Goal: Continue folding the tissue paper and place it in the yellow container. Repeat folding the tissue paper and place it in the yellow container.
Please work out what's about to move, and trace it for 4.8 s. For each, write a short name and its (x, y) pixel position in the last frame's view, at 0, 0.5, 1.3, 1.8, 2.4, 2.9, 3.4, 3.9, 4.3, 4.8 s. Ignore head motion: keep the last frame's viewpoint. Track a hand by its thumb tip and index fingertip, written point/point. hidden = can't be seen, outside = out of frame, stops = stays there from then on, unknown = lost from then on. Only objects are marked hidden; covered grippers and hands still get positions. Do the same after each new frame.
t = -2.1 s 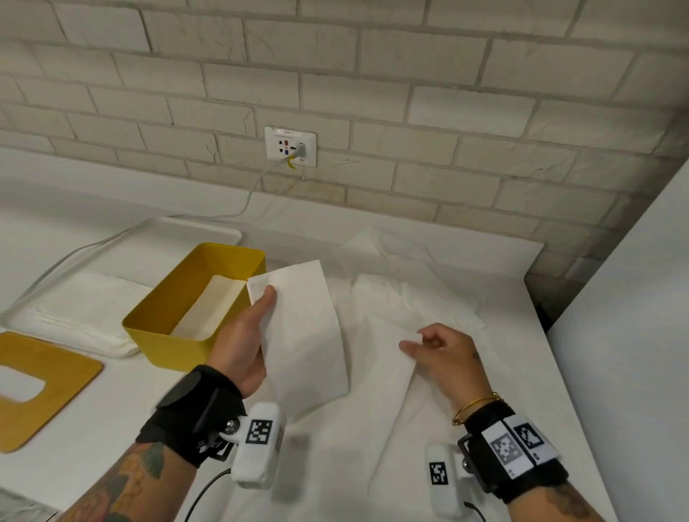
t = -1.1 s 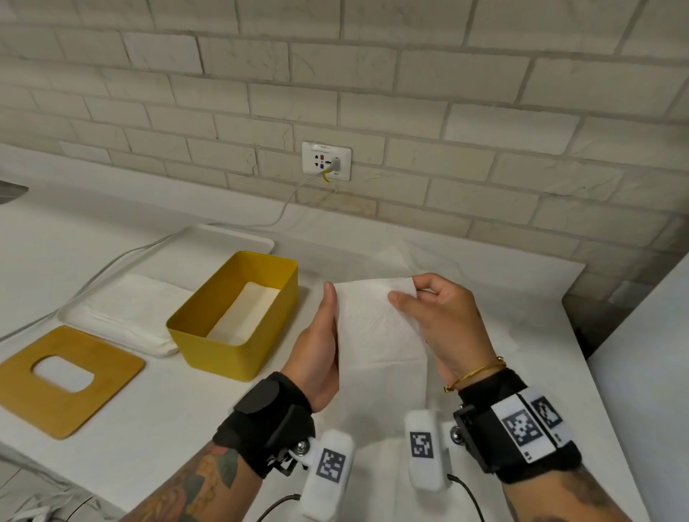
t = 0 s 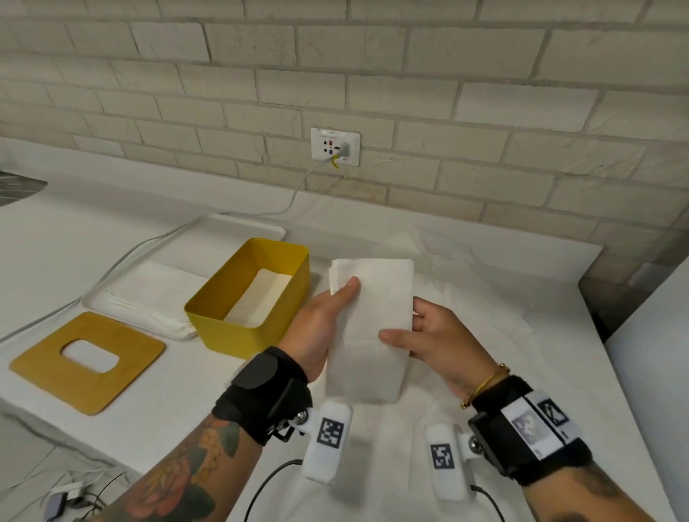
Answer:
stack of folded white tissues: (369, 328) (301, 308) (285, 319) (253, 287) (251, 296) (254, 289) (255, 298) stops
stack of folded white tissues: hidden hidden hidden hidden hidden hidden hidden hidden (418, 348) (398, 358)
left hand: (354, 279)/(378, 291) (266, 339)/(283, 292) (238, 310)/(236, 285) (186, 300)/(199, 298) (184, 299)/(198, 294) (188, 299)/(200, 296) (299, 302)/(304, 293) (423, 353)/(418, 330) (436, 341)/(421, 309) (404, 329)/(410, 319)
right hand: (382, 330)/(382, 307) (313, 316)/(307, 302) (306, 318)/(298, 300) (271, 271)/(265, 269) (259, 280)/(258, 282) (228, 311)/(237, 319) (371, 282)/(368, 282) (523, 379)/(520, 370) (534, 376)/(540, 366) (508, 354)/(514, 353)

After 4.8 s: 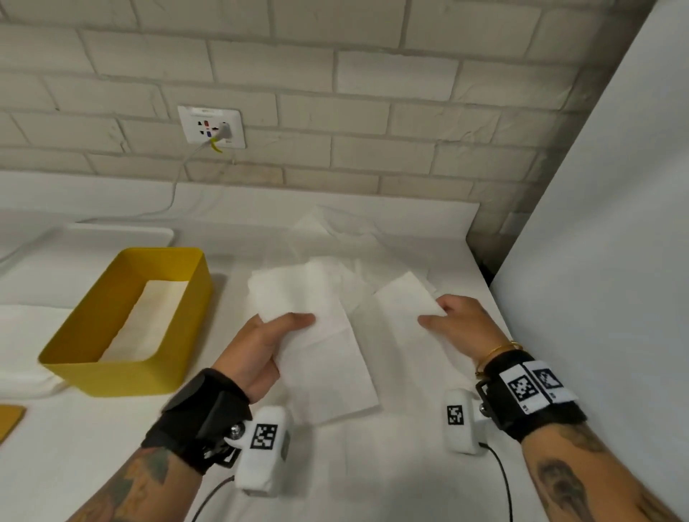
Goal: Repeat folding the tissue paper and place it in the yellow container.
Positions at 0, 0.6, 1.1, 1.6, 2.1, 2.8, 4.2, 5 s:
stack of folded white tissues: (318, 350) (304, 356) (313, 355) (293, 334) (288, 346) (298, 336) (271, 321) (266, 338)
folded white tissue sheet: (418, 328) (328, 352) (313, 355) hidden hidden hidden hidden hidden
folded white tissue sheet: hidden hidden hidden hidden (410, 365) (368, 280) hidden hidden
folded white tissue sheet: hidden hidden hidden hidden hidden hidden (376, 412) (395, 350)
left hand: (317, 320)/(323, 307) (269, 302)/(312, 309) (261, 290)/(310, 301) (279, 291)/(300, 296) (274, 306)/(297, 311) (278, 295)/(297, 296) (241, 277)/(264, 281) (239, 292)/(259, 295)
right hand: (418, 317)/(423, 315) (337, 326)/(334, 321) (324, 327)/(321, 323) (320, 391)/(325, 379) (412, 327)/(413, 346) (386, 275)/(389, 261) (350, 384)/(354, 378) (390, 314)/(405, 321)

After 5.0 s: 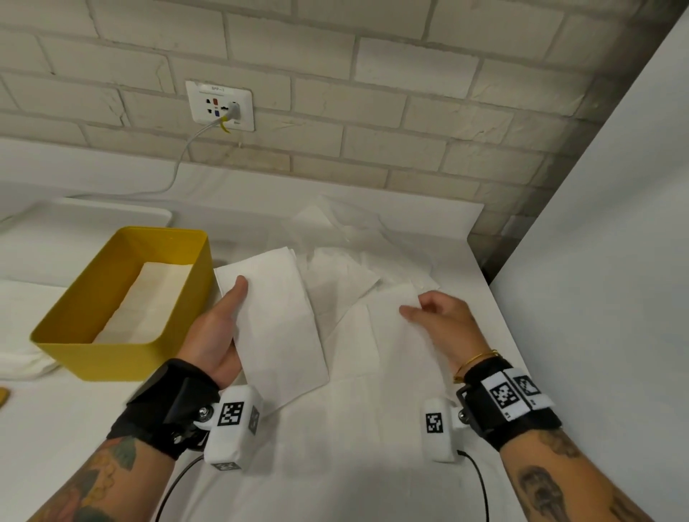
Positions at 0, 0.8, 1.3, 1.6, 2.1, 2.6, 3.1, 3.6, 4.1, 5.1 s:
stack of folded white tissues: (274, 326) (282, 329) (284, 333) (298, 337) (287, 323) (310, 334) (296, 324) (264, 330) (263, 331) (276, 330)
folded white tissue sheet: (404, 344) (405, 329) (354, 317) (327, 331) (348, 292) (308, 334) hidden hidden hidden hidden
folded white tissue sheet: hidden hidden hidden hidden hidden hidden hidden (346, 342) (373, 341) (391, 342)
left hand: (249, 278)/(269, 282) (263, 292)/(286, 301) (269, 287)/(294, 297) (272, 291)/(299, 300) (264, 279)/(291, 286) (240, 268)/(306, 279) (273, 278)/(296, 287) (242, 285)/(258, 283) (240, 285)/(255, 282) (256, 283)/(272, 283)
right hand: (400, 308)/(415, 316) (412, 305)/(406, 303) (367, 264)/(359, 256) (343, 289)/(354, 283) (373, 264)/(369, 246) (322, 297)/(325, 283) (304, 343)/(315, 323) (381, 327)/(388, 336) (396, 322)/(409, 321) (402, 313)/(411, 302)

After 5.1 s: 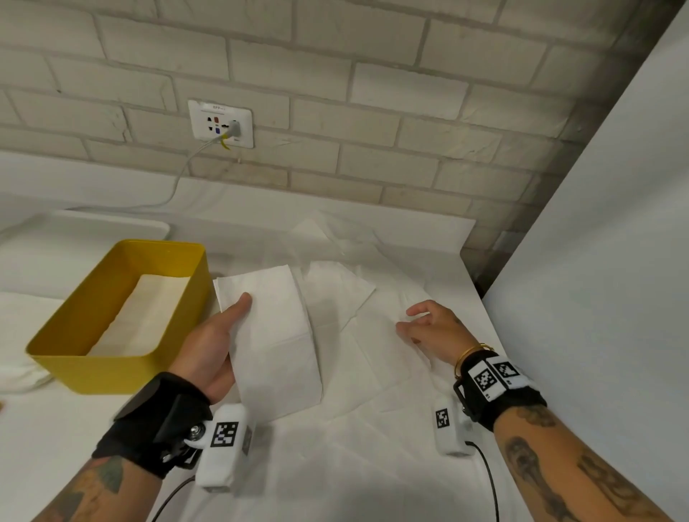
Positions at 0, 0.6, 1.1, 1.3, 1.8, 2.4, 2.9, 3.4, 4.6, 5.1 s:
stack of folded white tissues: (271, 342) (270, 318) (333, 343) (347, 365) (341, 365) (312, 322) (342, 341) (310, 328) (360, 298) (312, 359)
folded white tissue sheet: (385, 355) (401, 319) (377, 342) (367, 359) (357, 356) (372, 329) (342, 341) hidden hidden hidden
left hand: (252, 296)/(268, 296) (251, 273)/(270, 274) (324, 288)/(343, 295) (341, 316)/(358, 320) (346, 349)/(345, 326) (312, 304)/(326, 291) (300, 280)/(341, 291) (284, 274)/(307, 281) (326, 324)/(344, 289) (300, 326)/(312, 328)
right hand: (396, 327)/(405, 315) (422, 264)/(425, 262) (374, 276)/(373, 267) (374, 280)/(376, 278) (387, 314)/(376, 336) (384, 307)/(369, 280) (353, 294)/(352, 285) (326, 389)/(326, 373) (364, 312)/(359, 294) (320, 383)/(313, 365)

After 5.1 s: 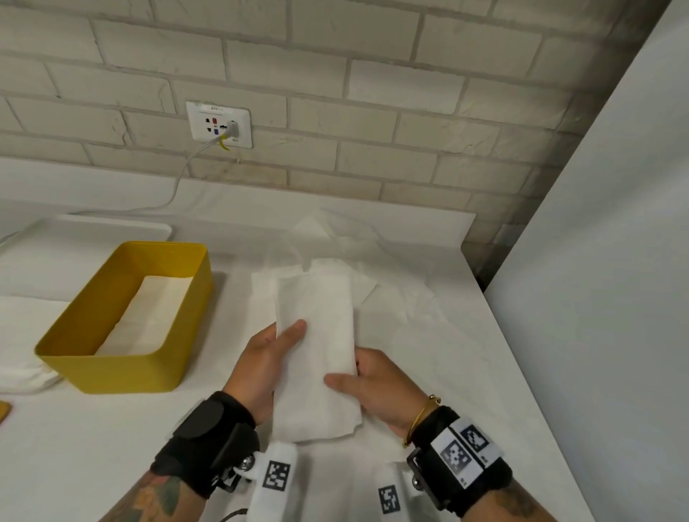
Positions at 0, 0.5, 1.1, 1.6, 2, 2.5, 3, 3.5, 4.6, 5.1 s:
stack of folded white tissues: (315, 354) (286, 352) (282, 351) (313, 361) (323, 358) (305, 358) (289, 371) (223, 377) (174, 300) (181, 312)
folded white tissue sheet: hidden (378, 361) (379, 351) (348, 309) (319, 359) hidden hidden hidden hidden hidden
left hand: (302, 322)/(315, 324) (265, 325)/(279, 319) (262, 324)/(277, 319) (291, 317)/(309, 314) (272, 314)/(312, 319) (272, 318)/(294, 319) (264, 339)/(284, 332) (216, 440)/(200, 388) (55, 323)/(67, 318) (54, 321)/(59, 324)
right hand: (323, 378)/(316, 361) (363, 329)/(357, 316) (372, 327)/(376, 323) (370, 285)/(368, 277) (342, 333)/(342, 326) (321, 367)/(328, 356) (297, 367)/(291, 346) (244, 411)/(222, 393) (151, 290)/(155, 291) (164, 301)/(181, 300)

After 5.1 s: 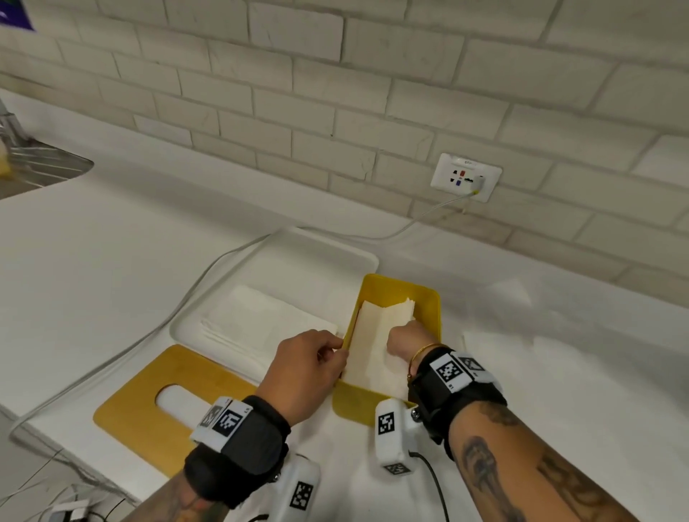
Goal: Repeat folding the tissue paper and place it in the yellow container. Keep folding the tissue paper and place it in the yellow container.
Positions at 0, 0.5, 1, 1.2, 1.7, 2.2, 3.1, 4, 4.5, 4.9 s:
yellow plastic container: (388, 347) (388, 347) (418, 378) (456, 412) (520, 460) stops
stack of folded white tissues: (379, 344) (393, 377) stops
left hand: (345, 348)/(351, 353) (345, 350)/(349, 361) (367, 375)/(371, 384) (399, 411)/(414, 421) (466, 452)/(457, 424) (636, 480)/(614, 434) outside (617, 469)/(621, 458) (628, 464)/(663, 481) (655, 474)/(671, 483)
right hand: (397, 341)/(400, 340) (407, 323)/(409, 313) (468, 396)/(464, 390) (507, 432)/(504, 426) (659, 459)/(648, 456) outside outside outside outside outside

